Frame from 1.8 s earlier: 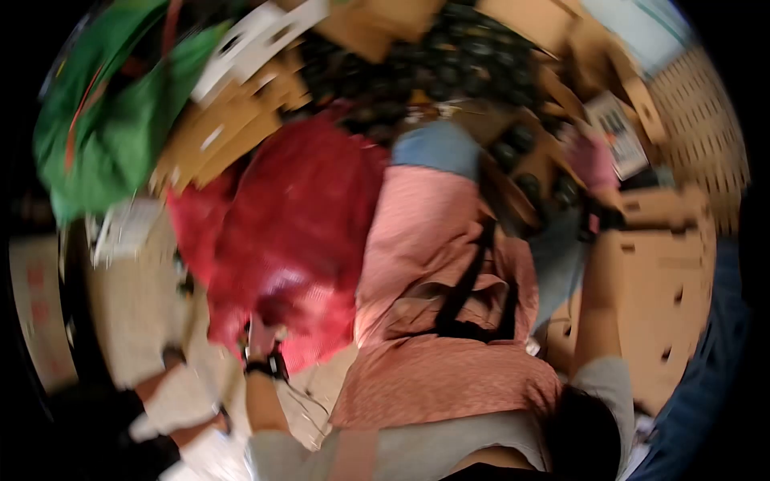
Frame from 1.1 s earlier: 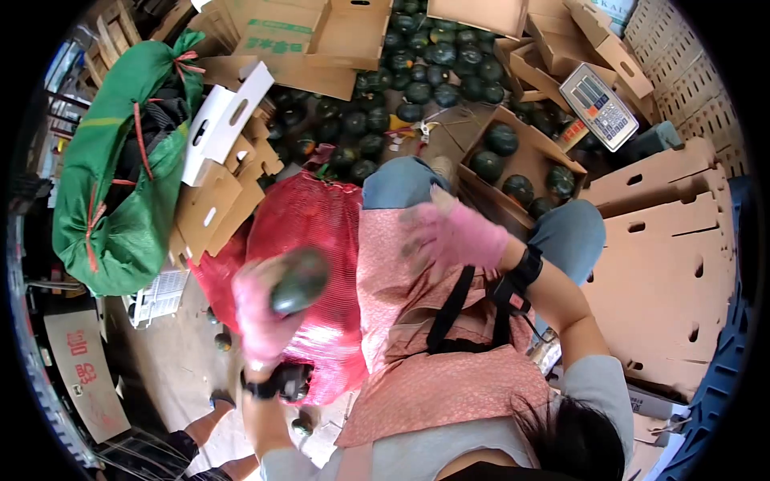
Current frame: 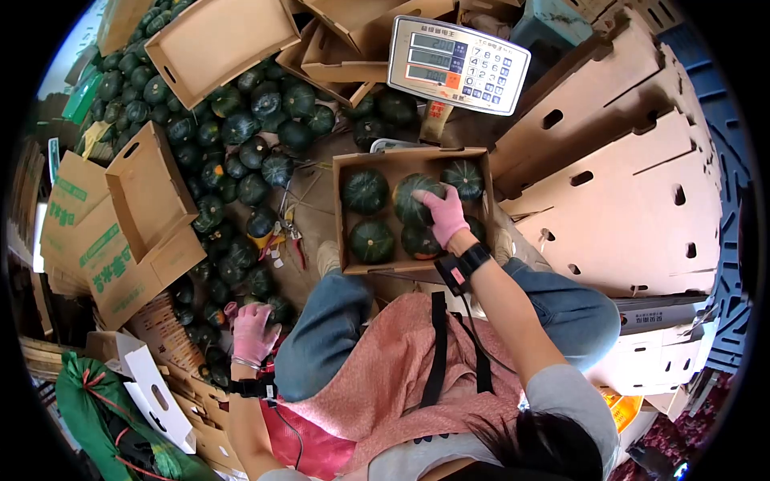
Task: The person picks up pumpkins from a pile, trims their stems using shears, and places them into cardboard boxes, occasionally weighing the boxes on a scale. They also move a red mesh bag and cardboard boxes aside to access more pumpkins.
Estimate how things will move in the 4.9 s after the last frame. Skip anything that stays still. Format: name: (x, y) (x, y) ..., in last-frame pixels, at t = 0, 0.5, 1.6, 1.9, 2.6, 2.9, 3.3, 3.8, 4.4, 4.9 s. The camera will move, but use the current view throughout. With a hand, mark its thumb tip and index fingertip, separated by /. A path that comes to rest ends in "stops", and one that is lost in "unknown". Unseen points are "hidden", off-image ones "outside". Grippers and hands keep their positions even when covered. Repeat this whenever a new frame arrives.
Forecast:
green pumpkin with a yellow-orange patch: (417, 198) (411, 184) (411, 184) (411, 184) (411, 184) (411, 183) (357, 207) (238, 162) (230, 172) (230, 172)
left hand: (277, 326)/(271, 304) (277, 352)/(270, 332) (279, 423)/(272, 416) (273, 381)/(271, 374) (282, 352)/(280, 342) (269, 312)/(267, 302) (315, 213)/(324, 172) (222, 160)/(213, 159) (293, 132)/(265, 124) (246, 156)/(252, 131)
right hand: (417, 188)/(431, 178) (471, 218)/(472, 213) (572, 245)/(576, 227) (555, 217)/(562, 202) (411, 205)/(415, 181) (407, 205)/(400, 172) (338, 193)/(347, 175) (436, 245)/(423, 208) (421, 247)/(423, 215) (433, 246)/(421, 217)

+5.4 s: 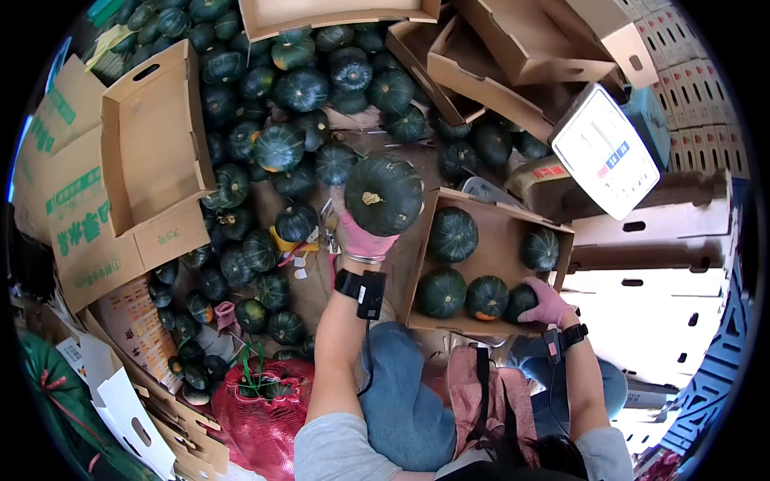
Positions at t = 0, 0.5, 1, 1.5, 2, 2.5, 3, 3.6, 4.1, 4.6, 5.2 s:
dark green pumpkin with a tan stem: (383, 195) (364, 268) (296, 283) (281, 329) (288, 350) (347, 279) (342, 293) (348, 273) (508, 248) (499, 246) (499, 246)
pruning shears with pink handles: (331, 244) (331, 244) (333, 253) (325, 262) (402, 265) (416, 304) (416, 306) (433, 257) (620, 305) (652, 339) (686, 401)
left hand: (323, 186)/(381, 156) (306, 265)/(363, 232) (295, 283)/(288, 255) (270, 323)/(300, 292) (268, 359)/(313, 313) (280, 293)/(329, 256) (348, 361)/(302, 275) (325, 294)/(359, 250) (515, 277)/(543, 254) (444, 391)/(457, 334) outside
right hand: (520, 319)/(522, 281) (404, 314)/(406, 317) (328, 278)/(335, 278) (308, 286)/(347, 281) (410, 325)/(432, 261) (422, 353)/(443, 304) (428, 350)/(441, 306) (464, 281)/(471, 266) (609, 317)/(605, 300) (644, 355)/(645, 338) (684, 423)/(685, 400)

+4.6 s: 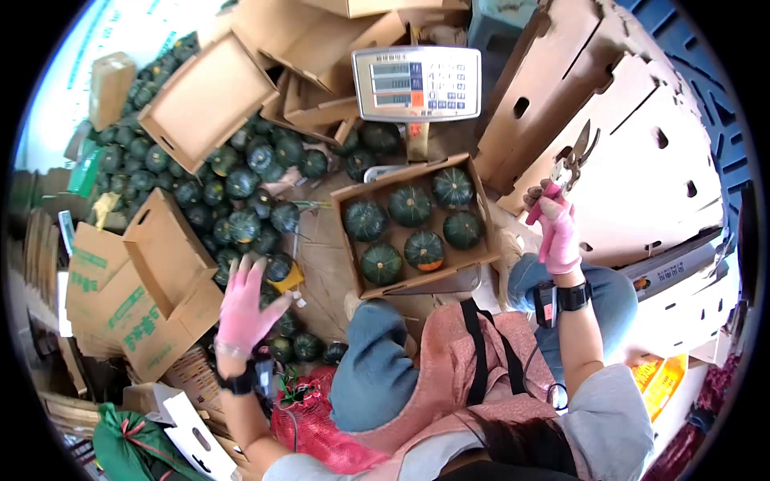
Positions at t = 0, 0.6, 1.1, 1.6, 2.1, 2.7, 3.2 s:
pruning shears with pink handles: (563, 178) (693, 217) (629, 224) (349, 400) (292, 304) (302, 274) (307, 278)
small dark green pumpkin: (462, 228) (462, 228) (462, 228) (462, 228) (460, 231) (424, 239) (415, 221)
left hand: (287, 298)/(261, 256) (490, 457)/(493, 396) (514, 389)/(511, 365) (377, 431)/(380, 429) (299, 311)/(302, 317) (316, 296)/(312, 298) (325, 309)/(321, 306)
right hand: (544, 199)/(543, 182) (710, 241)/(675, 209) (641, 235)/(602, 232) (412, 369)/(402, 344) (442, 234)/(444, 206) (393, 248)/(386, 223) (393, 247)/(389, 203)

